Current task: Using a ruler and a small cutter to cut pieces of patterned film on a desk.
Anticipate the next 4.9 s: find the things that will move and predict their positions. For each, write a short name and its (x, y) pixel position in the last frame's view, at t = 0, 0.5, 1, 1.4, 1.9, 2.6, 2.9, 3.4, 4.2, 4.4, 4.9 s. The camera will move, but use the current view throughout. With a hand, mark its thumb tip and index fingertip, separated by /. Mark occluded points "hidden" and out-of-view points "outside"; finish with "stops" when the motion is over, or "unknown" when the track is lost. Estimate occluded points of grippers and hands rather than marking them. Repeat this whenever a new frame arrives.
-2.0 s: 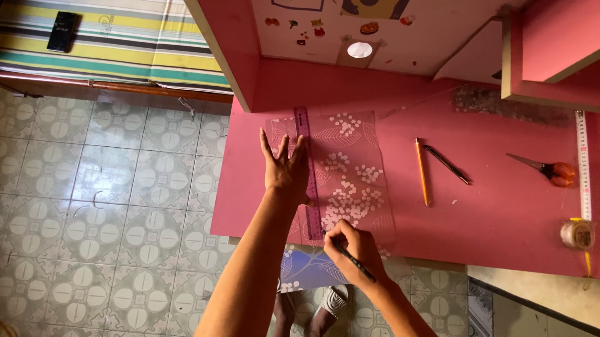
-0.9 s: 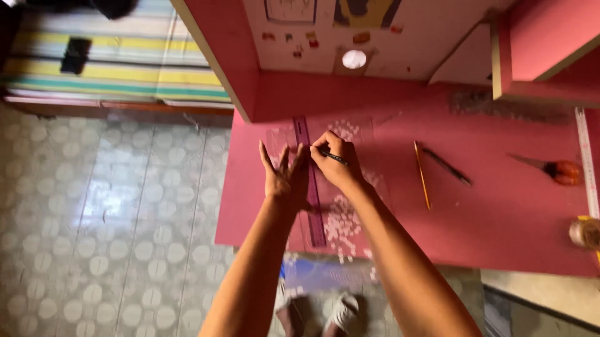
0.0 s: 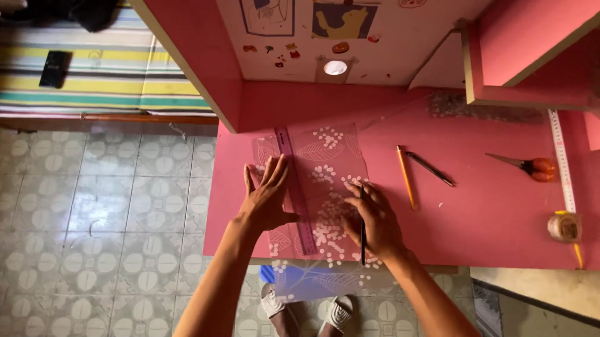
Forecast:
purple ruler: (295, 191) (315, 190) stops
left hand: (301, 222)/(290, 162) (324, 207)/(314, 163) (325, 198)/(316, 163) (324, 197)/(316, 162) (323, 199)/(316, 161) (324, 200)/(316, 163) (323, 205)/(317, 164) stops
right hand: (342, 216)/(346, 200) (331, 234)/(346, 200) stops

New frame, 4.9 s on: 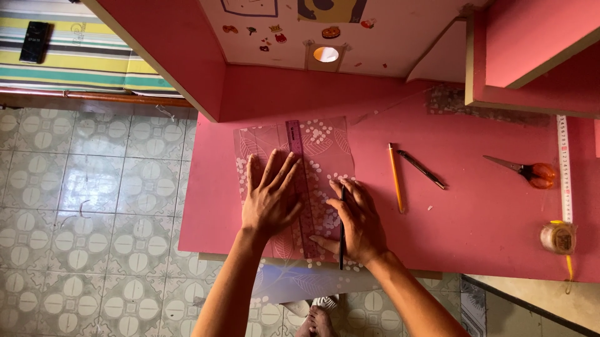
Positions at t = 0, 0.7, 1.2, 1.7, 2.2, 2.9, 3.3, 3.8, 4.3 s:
thin black pen: (341, 227) (342, 228) (342, 227) (343, 228) (350, 199) (337, 162) (321, 112) (330, 157) (333, 203)
right hand: (312, 236)/(327, 202) (312, 236)/(326, 201) (310, 236)/(327, 202) (310, 232)/(328, 200) (326, 183)/(318, 187) (313, 156)/(313, 169) (302, 106)/(302, 119) (313, 144)/(308, 149) (316, 184)/(313, 190)

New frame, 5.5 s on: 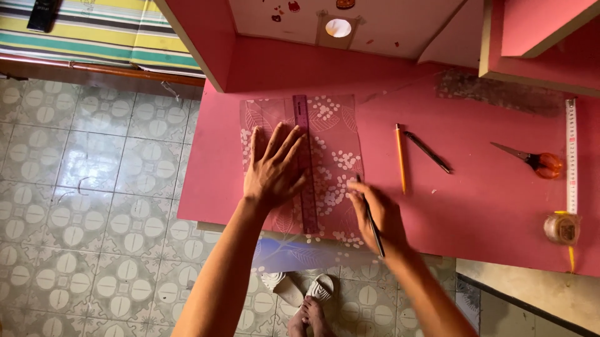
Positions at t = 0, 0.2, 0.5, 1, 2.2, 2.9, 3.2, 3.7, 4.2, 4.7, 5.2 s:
purple ruler: (305, 164) (305, 164) (305, 163) (330, 163) stops
thin black pen: (370, 216) (364, 210) (361, 206) (363, 205) (366, 203) (365, 204) (365, 203) (365, 203) (365, 204) (367, 203) (382, 173)
left hand: (306, 175)/(305, 136) (307, 174)/(306, 135) (307, 173)/(306, 135) (330, 171)/(331, 132) (336, 170)/(330, 133) (335, 170)/(331, 132) (335, 170)/(331, 132) (334, 172)/(330, 133) (333, 172)/(329, 134) (338, 183)/(335, 134) (338, 193)/(330, 141)
right hand: (350, 196)/(347, 187) (337, 205)/(347, 187) (328, 217)/(346, 181) (334, 213)/(353, 176) (337, 199)/(355, 180) (333, 202)/(352, 180) (332, 202)/(352, 179) (334, 202)/(353, 179) (336, 200)/(353, 179) (338, 200)/(355, 180) (358, 152)/(350, 155)

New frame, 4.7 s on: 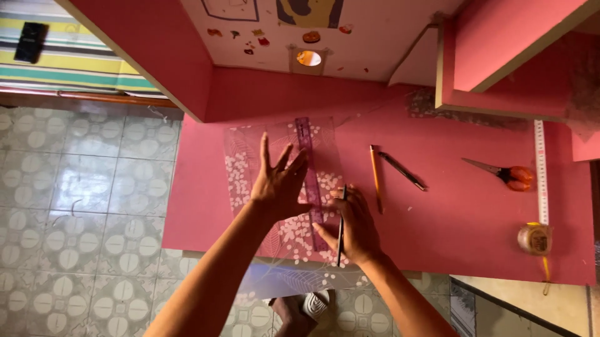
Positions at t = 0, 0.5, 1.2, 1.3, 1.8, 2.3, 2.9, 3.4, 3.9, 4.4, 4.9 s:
purple ruler: (311, 184) (308, 185) (308, 183) (308, 184) (308, 185) (309, 184) (309, 184) (309, 185) (314, 185) (333, 179) (338, 180)
thin black pen: (341, 226) (353, 197) (340, 159) (337, 137) (348, 169) (340, 190) (352, 273) (360, 288) (364, 233) (359, 235) (369, 243)
left hand: (314, 207)/(309, 159) (315, 216)/(305, 165) (313, 212)/(307, 157) (314, 211)/(307, 157) (312, 202)/(308, 158) (314, 211)/(308, 161) (316, 214)/(311, 157) (315, 213)/(310, 155) (318, 216)/(310, 163) (343, 205)/(329, 157) (347, 200)/(336, 155)
right hand: (314, 224)/(329, 204) (329, 178)/(322, 180) (318, 147)/(317, 157) (313, 130)/(314, 137) (326, 150)/(320, 155) (322, 172)/(320, 184) (332, 247)/(332, 252) (334, 257)/(332, 252) (333, 231)/(342, 214) (333, 234)/(345, 214) (345, 232)/(353, 221)

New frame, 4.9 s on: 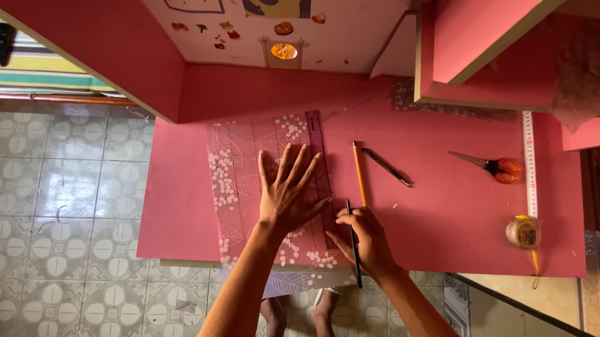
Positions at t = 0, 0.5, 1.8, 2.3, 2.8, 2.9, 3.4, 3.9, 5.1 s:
purple ruler: (322, 179) (322, 178) (320, 180) (322, 179) (326, 168) (325, 168) (324, 163) (325, 162) (339, 156)
floral patterned translucent film: (274, 203) (274, 203) (274, 203) (274, 203) (276, 203) (274, 207) (258, 214) (258, 214) (268, 198)
thin black pen: (354, 243) (354, 243) (352, 242) (352, 242) (354, 235) (354, 237) (354, 233) stops
orange pencil: (360, 174) (360, 174) (360, 174) (360, 174) (360, 174) (360, 174) (346, 177) (344, 176) (337, 197)
left hand: (331, 199)/(319, 153) (331, 198)/(317, 152) (330, 200)/(319, 154) (333, 198)/(318, 152) (307, 184)/(300, 150) (304, 187)/(299, 157) (256, 218)/(246, 184) (257, 216)/(245, 183) (255, 275)/(222, 240)
right hand: (329, 233)/(338, 222) (329, 232)/(338, 221) (327, 231)/(336, 219) (330, 231)/(337, 219) (343, 222)/(341, 210) (349, 216)/(342, 211) (358, 212)/(345, 208) (355, 211)/(346, 205) (345, 211)/(349, 202)

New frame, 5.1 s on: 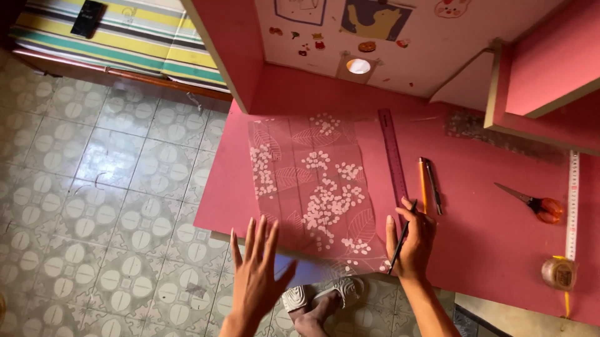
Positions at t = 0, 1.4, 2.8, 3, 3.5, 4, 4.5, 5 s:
purple ruler: (394, 166) (394, 168) (394, 173) (410, 167) (326, 180) (323, 191) (316, 192) (324, 193)
floral patterned translucent film: (314, 195) (318, 193) (311, 197) (312, 192) (306, 191) (305, 191) stops
thin black pen: (401, 239) (406, 238) (407, 240) (428, 236) (337, 248) (353, 234) (398, 224) (346, 233)
orange pencil: (424, 186) (424, 186) (424, 186) (424, 186) (417, 185) (412, 184) (408, 184) (431, 191)
left hand: (298, 262)/(277, 222) (293, 254)/(283, 224) (306, 253)/(289, 204) (310, 248)/(296, 209) (302, 234)/(312, 207) (320, 222)/(319, 189) (312, 222)/(316, 192) (325, 230)/(325, 191)
right hand: (391, 218)/(397, 210) (402, 217)/(405, 212) (408, 230)/(413, 219) (435, 234)/(436, 224) (331, 238)/(339, 233) (344, 222)/(351, 210) (396, 210)/(399, 201) (331, 223)/(340, 211)

